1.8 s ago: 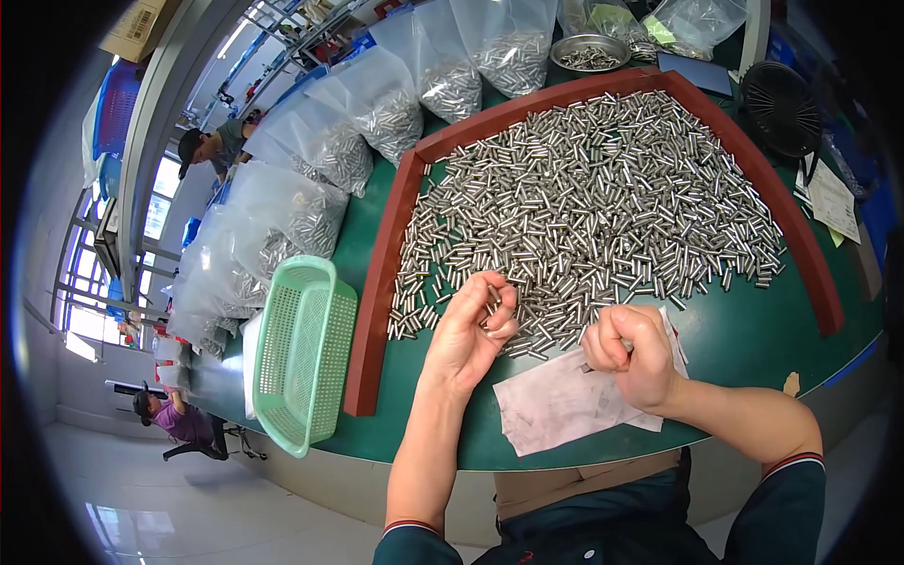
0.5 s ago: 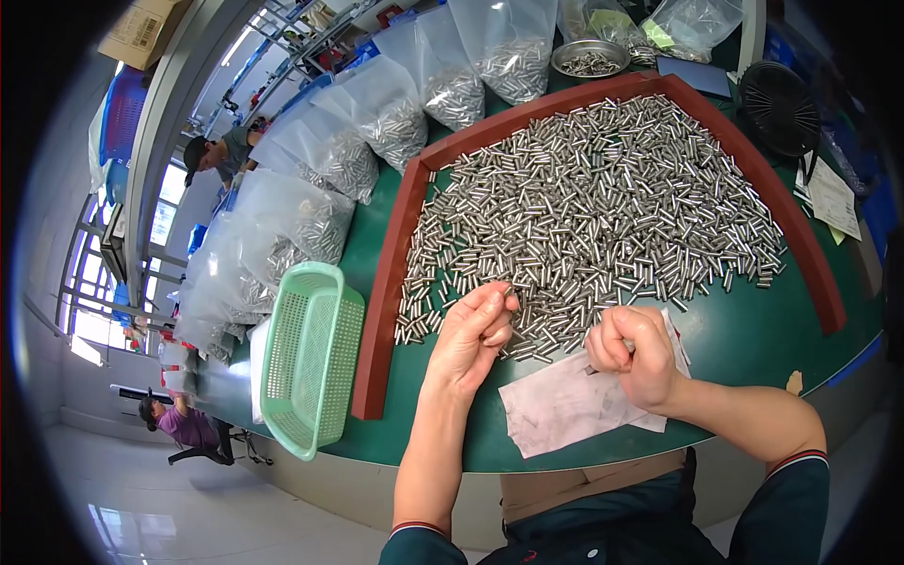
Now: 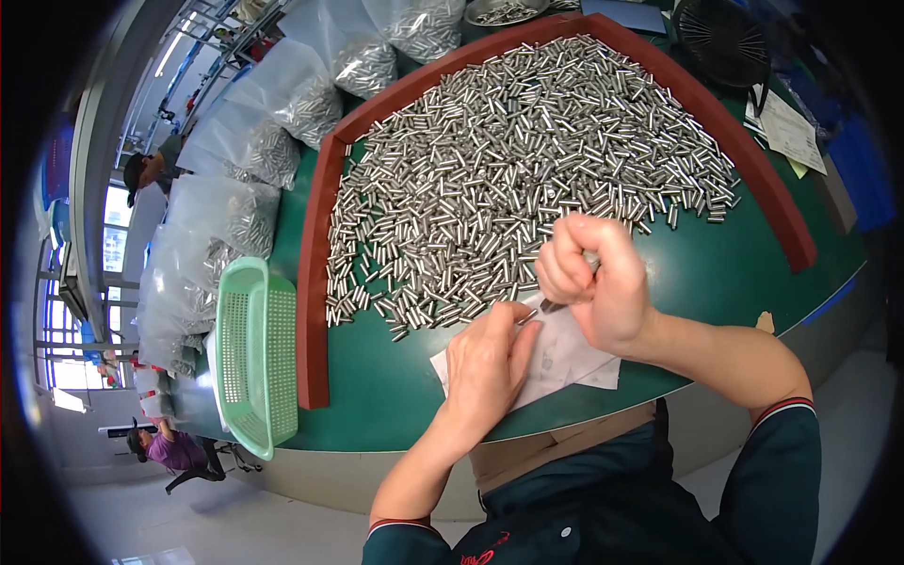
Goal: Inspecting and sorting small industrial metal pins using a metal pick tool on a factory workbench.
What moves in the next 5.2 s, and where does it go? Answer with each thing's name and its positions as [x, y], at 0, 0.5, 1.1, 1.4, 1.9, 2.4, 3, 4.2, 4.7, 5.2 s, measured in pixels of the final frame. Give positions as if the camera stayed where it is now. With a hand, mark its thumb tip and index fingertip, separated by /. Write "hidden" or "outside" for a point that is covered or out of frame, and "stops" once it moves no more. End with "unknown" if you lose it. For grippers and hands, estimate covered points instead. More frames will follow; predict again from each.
metal pick tool: [552, 302] [553, 305] [548, 305] hidden hidden hidden [540, 317] hidden [537, 316] [538, 317]
small metal pin: [527, 316] [531, 314] [531, 316] [530, 315] [528, 313] [469, 309] hidden hidden hidden hidden
left hand: [524, 326]/[516, 319] [519, 323]/[514, 323] [521, 325]/[513, 327] [523, 325]/[516, 327] [515, 324]/[510, 324] [459, 311]/[467, 301] [234, 339]/[256, 337] [429, 292]/[418, 300] [416, 290]/[422, 271] [416, 291]/[425, 272]
right hand: [566, 218]/[589, 276] [561, 236]/[584, 287] [556, 241]/[580, 292] [540, 256]/[562, 299] [552, 236]/[580, 287] [549, 258]/[579, 305] [551, 260]/[580, 302] unknown

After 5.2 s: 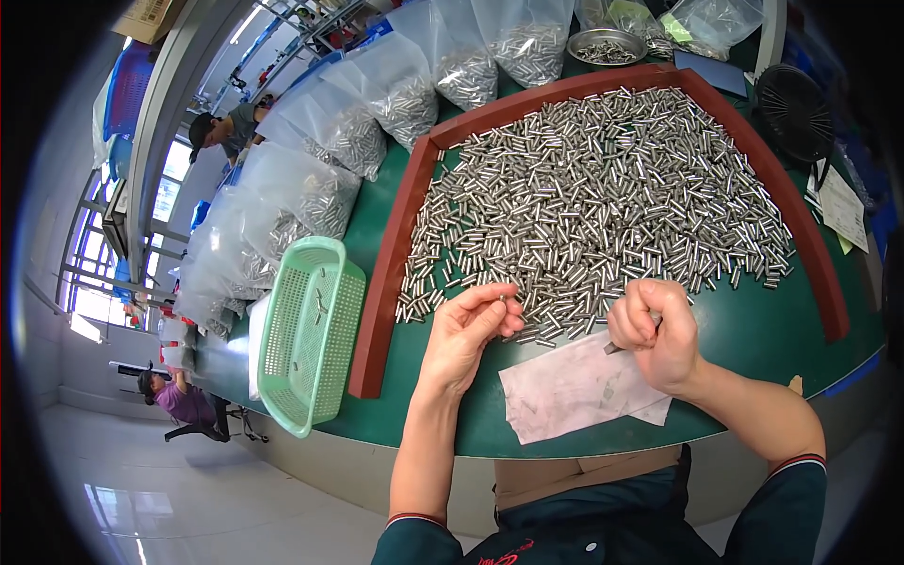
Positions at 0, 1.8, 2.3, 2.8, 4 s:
left hand: [498, 305]/[509, 289] [515, 305]/[527, 296] [518, 298]/[522, 305] [540, 299]/[538, 295] [522, 288]/[520, 284]

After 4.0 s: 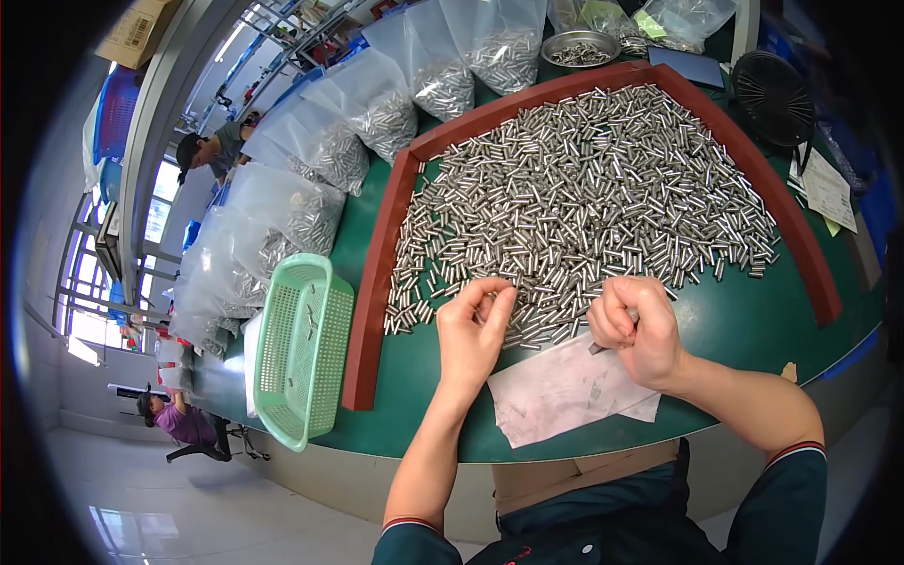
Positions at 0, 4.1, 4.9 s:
small metal pin: hidden [494, 299] [574, 352]
left hand: [505, 295]/[504, 292] [483, 303]/[494, 294] [565, 361]/[558, 359]

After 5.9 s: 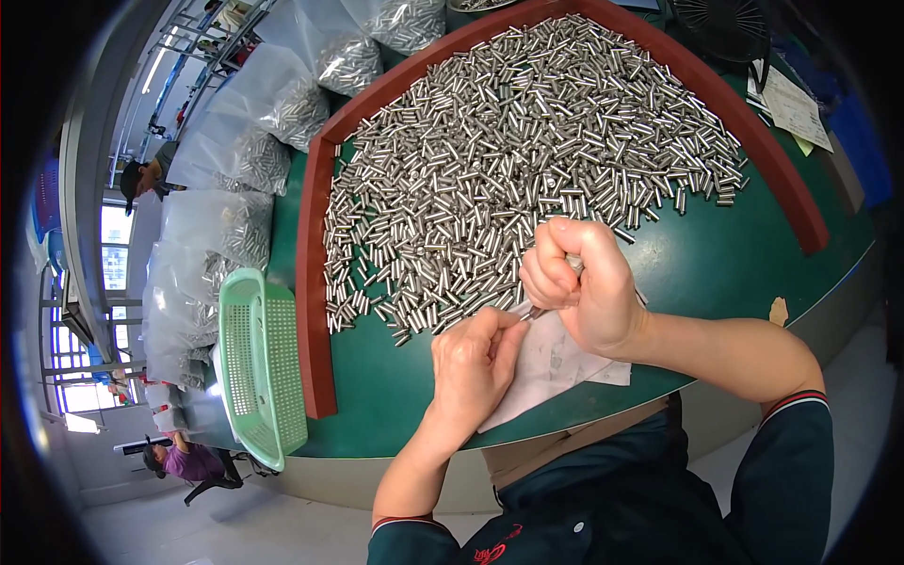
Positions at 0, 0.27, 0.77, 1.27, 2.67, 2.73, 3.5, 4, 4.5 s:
small metal pin: [525, 318] [525, 317] [526, 316] [525, 317] [463, 307] [446, 305] hidden hidden hidden
left hand: [517, 326]/[506, 331] [518, 325]/[507, 332] [516, 328]/[508, 333] [518, 327]/[507, 332] [451, 302]/[466, 297] [424, 298]/[451, 298] [444, 283]/[425, 286] [436, 284]/[431, 275] [425, 280]/[432, 276]

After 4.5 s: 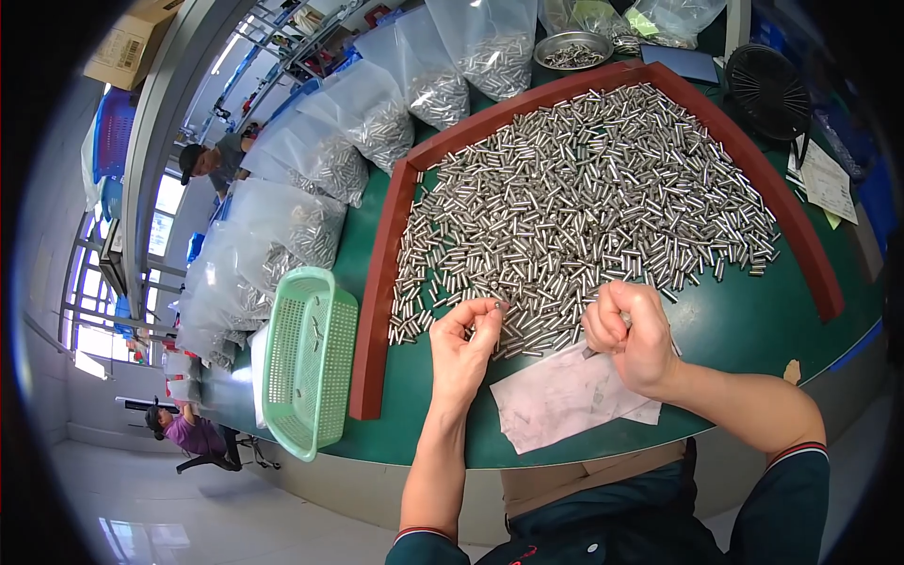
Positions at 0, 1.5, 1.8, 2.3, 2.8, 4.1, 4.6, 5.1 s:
small metal pin: hidden hidden [499, 290] [483, 297] [474, 300] hidden hidden hidden
small metal pin: hidden hidden hidden hidden hidden [492, 296] [469, 344] hidden
left hand: [494, 312]/[499, 309] [493, 292]/[490, 296] [500, 297]/[493, 288] [476, 306]/[479, 293] [451, 293]/[478, 289] [481, 308]/[485, 293] [457, 294]/[478, 297] [517, 304]/[515, 292]

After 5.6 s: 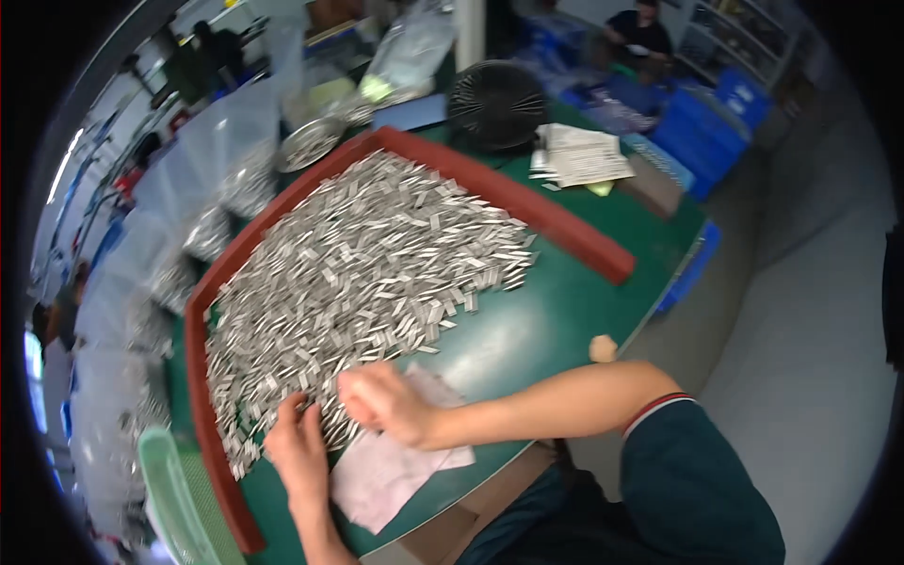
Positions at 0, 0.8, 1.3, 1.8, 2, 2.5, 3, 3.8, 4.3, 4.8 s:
left hand: [311, 408]/[301, 399] [278, 423]/[276, 398] [277, 424]/[279, 403] [278, 427]/[277, 408] [277, 428]/[273, 410] [269, 425]/[275, 415] [261, 422]/[267, 416] stops
right hand: [343, 375]/[368, 411] [352, 374]/[382, 403] [350, 368]/[378, 400] [349, 370]/[376, 405] [348, 371]/[375, 404] [338, 388]/[376, 417] outside outside outside outside

